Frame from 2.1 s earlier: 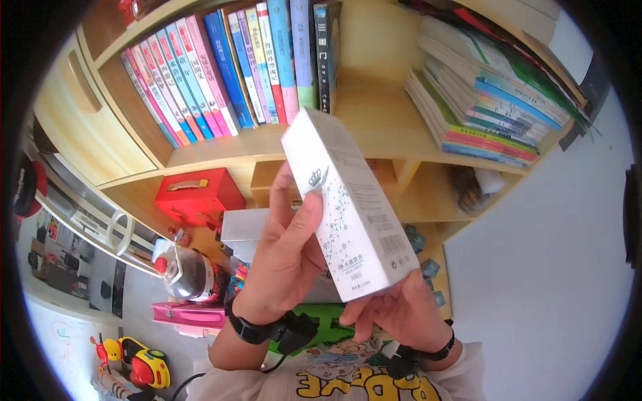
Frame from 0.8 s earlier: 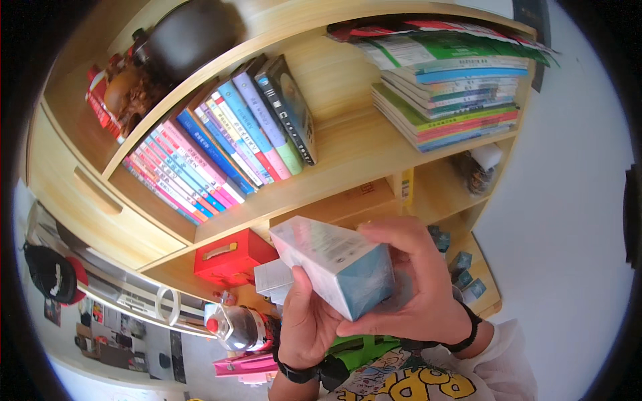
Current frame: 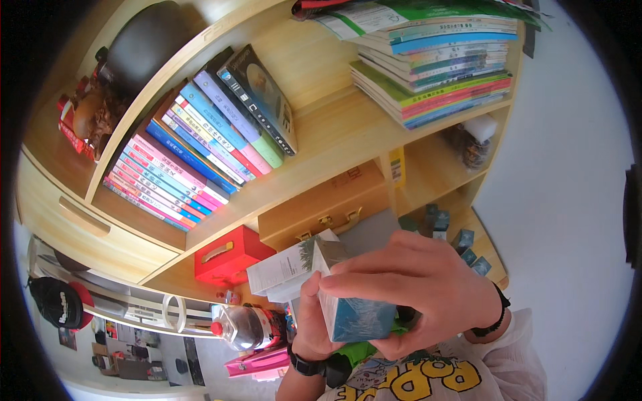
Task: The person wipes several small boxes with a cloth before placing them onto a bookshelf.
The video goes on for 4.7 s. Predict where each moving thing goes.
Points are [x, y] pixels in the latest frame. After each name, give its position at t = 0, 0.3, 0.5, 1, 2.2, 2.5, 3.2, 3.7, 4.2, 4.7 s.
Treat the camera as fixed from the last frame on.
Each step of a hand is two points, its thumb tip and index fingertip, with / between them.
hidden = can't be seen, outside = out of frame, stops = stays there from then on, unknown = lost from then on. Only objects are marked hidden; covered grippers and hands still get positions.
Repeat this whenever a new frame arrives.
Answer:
white and teal carton with crown logo: [349, 293] [355, 294] [355, 287] [334, 288] [366, 293] [370, 289] [372, 285] [364, 275] [385, 287] [340, 287]
left hand: [305, 283]/[350, 262] [316, 274]/[362, 266] [307, 286]/[358, 261] [306, 257]/[345, 237] [325, 335]/[339, 255] [330, 331]/[345, 255] [330, 324]/[348, 254] [369, 327]/[323, 261] [411, 323]/[387, 275] [367, 303]/[328, 265]
right hand: [379, 329]/[338, 284] [379, 329]/[337, 280] [369, 336]/[345, 288] [347, 345]/[350, 306] [373, 326]/[370, 282] [375, 327]/[374, 279] [381, 322]/[376, 288] [414, 342]/[413, 271] [453, 296]/[459, 258] [472, 280]/[483, 261]

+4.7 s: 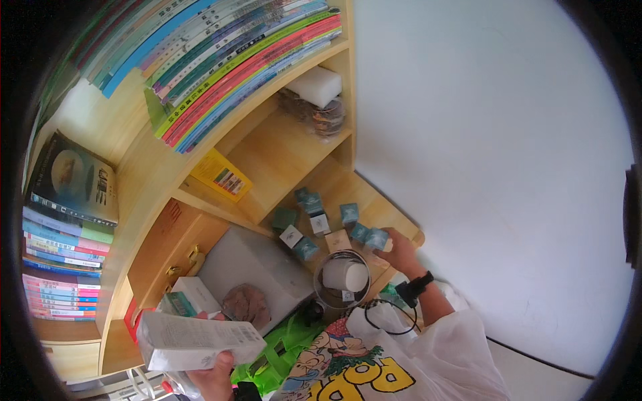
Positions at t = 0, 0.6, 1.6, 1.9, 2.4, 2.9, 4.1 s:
white and teal carton with crown logo: [201, 341] [193, 348] [196, 342] [177, 350] [79, 230] [98, 193] [99, 191]
white and teal carton with crown logo: [377, 241] [376, 238] [270, 270] [281, 267] [281, 283] [271, 302] [212, 361]
brownish-pink cloth: [247, 306] [247, 306] [247, 306] [247, 306] [247, 306] [247, 306] [172, 345]
left hand: [225, 353]/[189, 318] [212, 346]/[189, 335] [212, 351]/[188, 340] [166, 357]/[160, 337] [74, 259]/[65, 228] [94, 231]/[81, 209] [178, 360]/[211, 324]
right hand: [376, 253]/[383, 229] [394, 206]/[390, 193] [260, 216]/[262, 218] [269, 211]/[270, 213] [282, 240]/[280, 223] [265, 268]/[263, 241] [173, 323]/[124, 310]

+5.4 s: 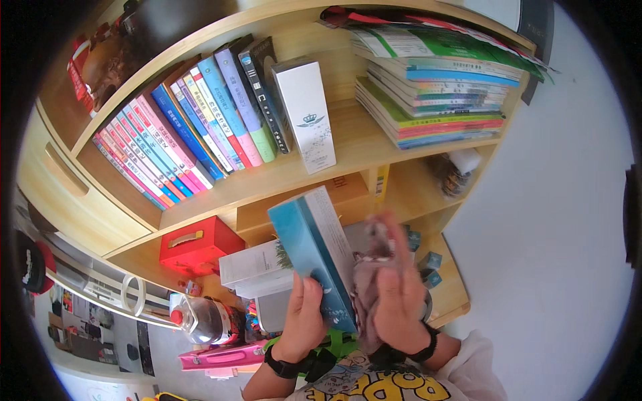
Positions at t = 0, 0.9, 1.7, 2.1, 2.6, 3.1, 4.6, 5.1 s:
white and teal carton with crown logo: [316, 261] [311, 248] [249, 239] [250, 131] [263, 120] [268, 135] [267, 126] [267, 126]
white and teal carton with crown logo: hidden [412, 240] [412, 240] [412, 240] [412, 240] [412, 240] [382, 264] [300, 260]
brownish-pink cloth: [373, 281] [361, 286] [315, 301] [345, 289] [349, 282] [351, 264] [351, 264] [357, 254]
left hand: [304, 280]/[322, 256] [315, 280]/[301, 243] [230, 251]/[239, 227] [256, 125]/[226, 122] [272, 136]/[239, 130] [263, 163]/[246, 138] [369, 260]/[388, 248] [253, 253]/[318, 231]
right hand: [383, 265]/[381, 222] [359, 292]/[357, 250] [321, 313]/[312, 268] [344, 285]/[351, 249] [340, 288]/[348, 260] [441, 269]/[452, 253] [425, 208]/[429, 172] [336, 300]/[332, 271]

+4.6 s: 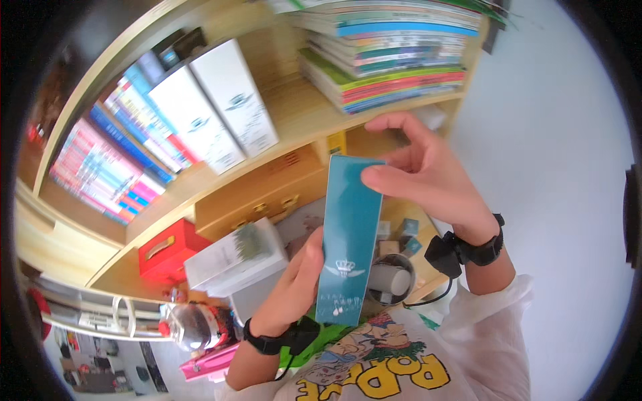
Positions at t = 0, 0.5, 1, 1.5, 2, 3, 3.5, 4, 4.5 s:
white and teal carton with crown logo: [349, 241] [263, 250] [275, 256] [259, 226] [255, 241] [267, 237] [234, 235] [236, 258] [223, 266]
brownish-pink cloth: [304, 241] [317, 235] [331, 254] [262, 278] [312, 285] [233, 239] [317, 277] [294, 302] [253, 283]
left hand: [316, 243]/[342, 225] [200, 254]/[257, 221] [217, 260]/[256, 238] [220, 257]/[256, 242] [204, 267]/[251, 239] [227, 282]/[217, 228] [149, 236]/[190, 212] [185, 278]/[223, 245] [182, 282]/[221, 252]
right hand: [366, 177]/[373, 135] [304, 287]/[293, 257] [339, 265]/[343, 238] [273, 335]/[236, 315] [301, 304]/[302, 255] [257, 292]/[211, 268] [330, 274]/[310, 275] [281, 321]/[272, 277] [269, 346]/[229, 315]

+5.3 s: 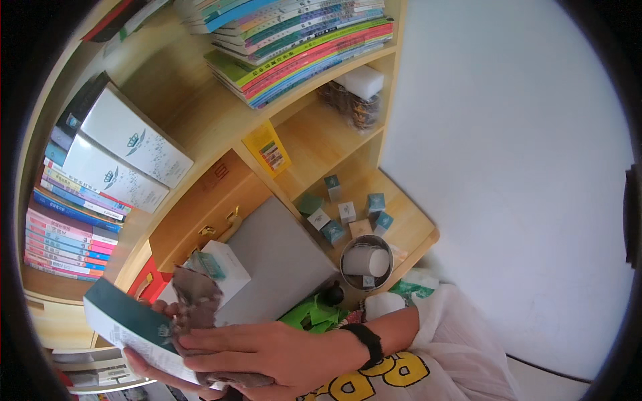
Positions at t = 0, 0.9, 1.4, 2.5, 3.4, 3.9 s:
white and teal carton with crown logo: [135, 137] [135, 137] [130, 140] [171, 172] [319, 102] [309, 102]
white and teal carton with crown logo: [113, 174] [113, 174] [113, 174] [132, 289] [138, 279] hidden
white and teal carton with crown logo: [145, 333] [109, 224] [111, 185] [123, 324] [145, 327] hidden
brownish-pink cloth: [201, 321] [261, 271] stops
left hand: [127, 348]/[123, 309] [132, 219]/[102, 219] [133, 178]/[93, 188] [100, 315]/[101, 259] [109, 367]/[99, 306] unknown
right hand: [235, 376]/[193, 347] [174, 174]/[180, 109] [144, 177]/[146, 126] [212, 251]/[183, 149] [311, 119]/[325, 104] [313, 115]/[321, 104]

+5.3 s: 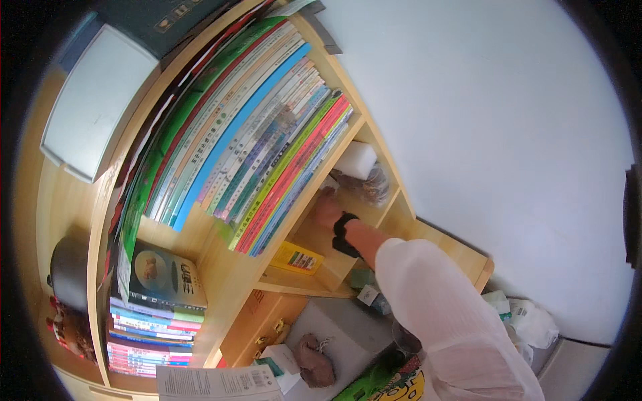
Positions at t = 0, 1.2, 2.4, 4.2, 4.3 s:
white and teal carton with crown logo: [328, 184] [319, 198] hidden hidden hidden
white and teal carton with crown logo: hidden [351, 265] [328, 188] hidden hidden
white and teal carton with crown logo: hidden [247, 394] [234, 395] [345, 195] [344, 197]
right hand: [321, 211]/[324, 203] [352, 269]/[350, 260] [327, 201]/[340, 186] [353, 216]/[363, 203] [355, 217]/[366, 206]

